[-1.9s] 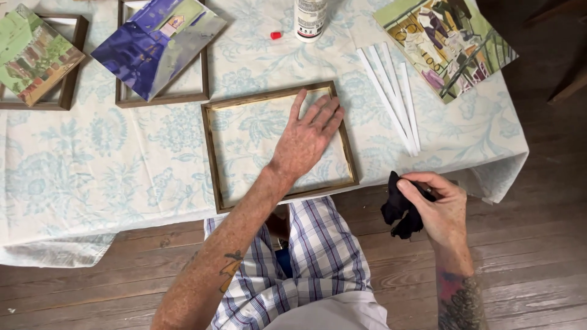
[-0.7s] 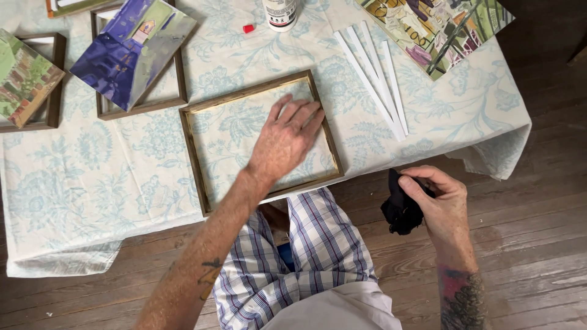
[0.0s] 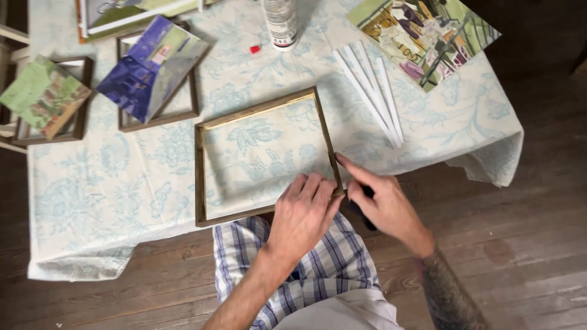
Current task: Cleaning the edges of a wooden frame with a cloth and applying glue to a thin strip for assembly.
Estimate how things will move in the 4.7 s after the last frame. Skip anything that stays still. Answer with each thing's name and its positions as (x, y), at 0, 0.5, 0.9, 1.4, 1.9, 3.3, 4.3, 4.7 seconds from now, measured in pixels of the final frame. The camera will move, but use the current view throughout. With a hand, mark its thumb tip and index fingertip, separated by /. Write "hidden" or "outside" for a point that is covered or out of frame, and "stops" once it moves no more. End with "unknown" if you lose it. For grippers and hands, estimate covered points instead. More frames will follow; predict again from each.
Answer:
wooden picture frame: (268, 158) (196, 239) (180, 217) (187, 154) (195, 160) (162, 181) (160, 206) (168, 210)
black cloth: (365, 206) (289, 293) (164, 231) (190, 151) hidden (216, 186) (225, 181) (228, 172)
left hand: (338, 198)/(332, 190) (235, 285)/(192, 322) (178, 269)/(153, 287) (191, 194)/(173, 180) (204, 204)/(185, 175) (191, 234)/(172, 215) (182, 261)/(156, 254) (188, 261)/(168, 249)
right hand: (356, 181)/(346, 156) (302, 269)/(282, 277) (133, 237)/(132, 214) (174, 140)/(160, 126) (201, 175)/(182, 160) (221, 180)/(183, 186) (204, 159)/(179, 151) (193, 155)/(188, 137)

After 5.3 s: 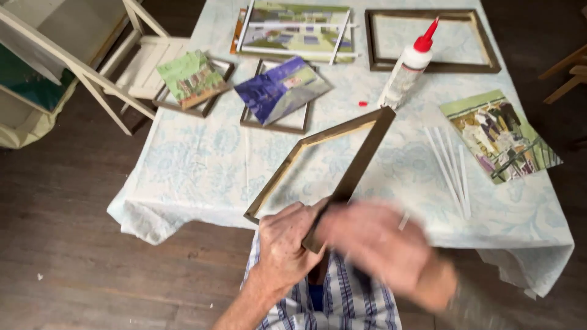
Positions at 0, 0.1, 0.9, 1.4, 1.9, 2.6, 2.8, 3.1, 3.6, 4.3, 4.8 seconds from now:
wooden picture frame: (319, 176) (316, 180) (321, 182) (316, 177) (326, 182) (326, 181) (326, 183) (327, 180) (321, 185) (322, 188) (310, 180)
black cloth: (335, 215) (385, 183) (394, 141) (325, 211) (339, 205) (330, 231) (397, 134) (387, 191) (390, 146) (398, 154) (341, 195)
left hand: (326, 241)/(328, 201) (330, 228)/(333, 203) (331, 228)/(333, 205) (327, 236)/(331, 204) (331, 245)/(331, 206) (335, 237)/(332, 206) (335, 230)/(337, 207) (335, 229)/(334, 211) (334, 233)/(335, 208) (336, 231)/(335, 216) (330, 235)/(331, 210)
right hand: (335, 231)/(332, 216) (374, 169)/(369, 155) (391, 154)/(384, 142) (353, 221)/(335, 208) (351, 229)/(343, 213) (332, 249)/(331, 237) (426, 170)/(395, 153) (374, 181)/(371, 167) (382, 172)/(378, 161) (408, 152)/(391, 140) (345, 230)/(341, 215)

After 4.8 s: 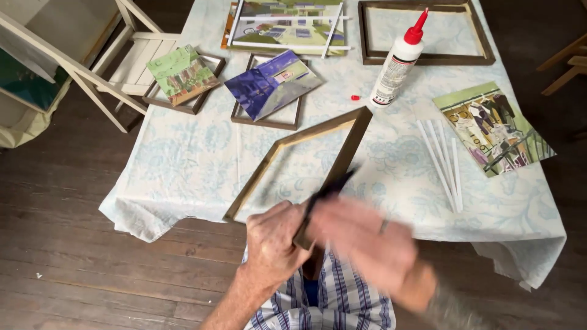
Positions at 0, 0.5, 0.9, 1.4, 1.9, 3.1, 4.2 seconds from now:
wooden picture frame: (298, 176) (302, 179) (297, 178) (290, 189) (290, 181) (293, 186) (262, 182)
black cloth: (328, 191) (334, 193) (357, 185) (386, 131) (348, 189) (332, 225) (348, 189)
left hand: (317, 231)/(320, 206) (318, 230)/(313, 225) (314, 229)/(316, 219) (316, 230)/(316, 224) (311, 234)/(314, 218) (316, 239)/(310, 242) (303, 228)/(305, 223)
right hand: (332, 225)/(328, 210) (338, 223)/(334, 210) (380, 199)/(355, 185) (372, 168)/(368, 155) (347, 211)/(333, 196) (352, 252)/(335, 240) (348, 226)/(336, 208)

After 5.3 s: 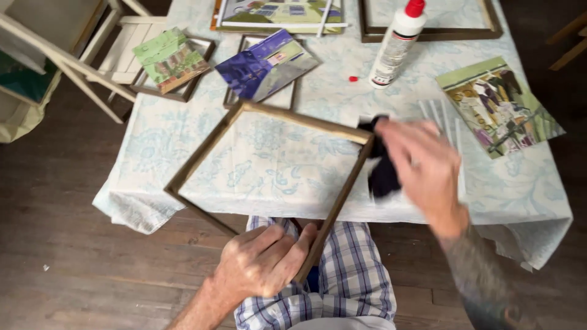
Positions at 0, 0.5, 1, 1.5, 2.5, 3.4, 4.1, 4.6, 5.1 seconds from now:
wooden picture frame: (270, 182) (316, 186) (285, 143) (302, 173) (338, 173) (354, 161) stops
black cloth: (382, 165) (404, 199) (405, 208) (418, 206) (347, 92) (349, 100) stops
long thin white strip: (436, 144) (436, 144) (436, 144) (436, 144) (436, 144) (436, 144) (436, 144) (437, 146) (428, 161)
long thin white strip: (450, 142) (450, 142) (450, 142) (450, 142) (450, 142) (457, 140) (459, 140) (465, 140) (465, 140)
left hand: (305, 233)/(310, 227) (315, 231)/(311, 225) (209, 152)/(222, 146) (385, 225)/(365, 189) (399, 225)/(394, 192) (404, 204)/(396, 188) (417, 207)/(415, 196) (419, 209)/(417, 200) (446, 192)/(457, 182)
right hand: (389, 142)/(383, 131) (380, 172)/(378, 144) (390, 162)/(388, 140) (406, 145)/(383, 143) (346, 66)/(348, 62) (457, 189)/(464, 179) (473, 191)/(479, 178) (450, 189)/(461, 173) (475, 210)/(484, 194)

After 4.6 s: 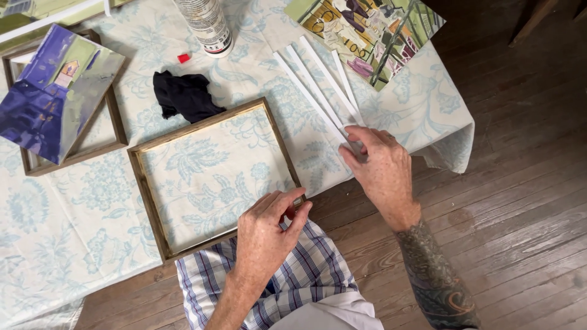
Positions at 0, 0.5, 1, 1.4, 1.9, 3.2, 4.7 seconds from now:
long thin white strip: (315, 103) (299, 139) (222, 237) (208, 267) (186, 294) (173, 309) (163, 309)
left hand: (308, 204)/(303, 192) (316, 187)/(321, 172) (267, 236)/(276, 228) (244, 274)/(254, 255) (231, 307)/(243, 283) (228, 324)/(240, 311) outside/(237, 321)
right hand: (343, 150)/(347, 129) (364, 180)/(364, 160) (314, 243)/(322, 213) (307, 254)/(315, 240) (297, 275)/(307, 267) (295, 294)/(311, 281) (284, 301)/(292, 291)

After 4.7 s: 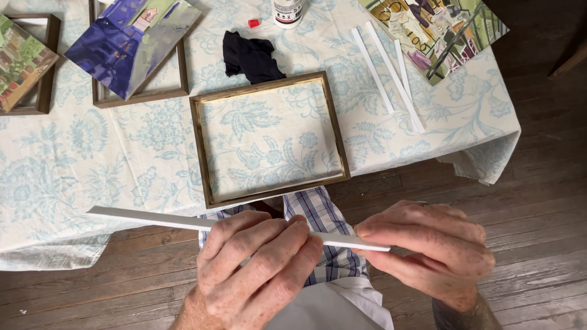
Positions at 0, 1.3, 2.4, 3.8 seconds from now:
long thin white strip: (240, 228) (243, 233) (254, 232) (285, 185)
left hand: (309, 245)/(319, 243) (300, 250)/(309, 242) (305, 248)/(310, 236) (232, 219)/(226, 181)
right hand: (346, 246)/(361, 232) (336, 247)/(354, 231) (345, 240)/(355, 231) (342, 171)/(342, 163)

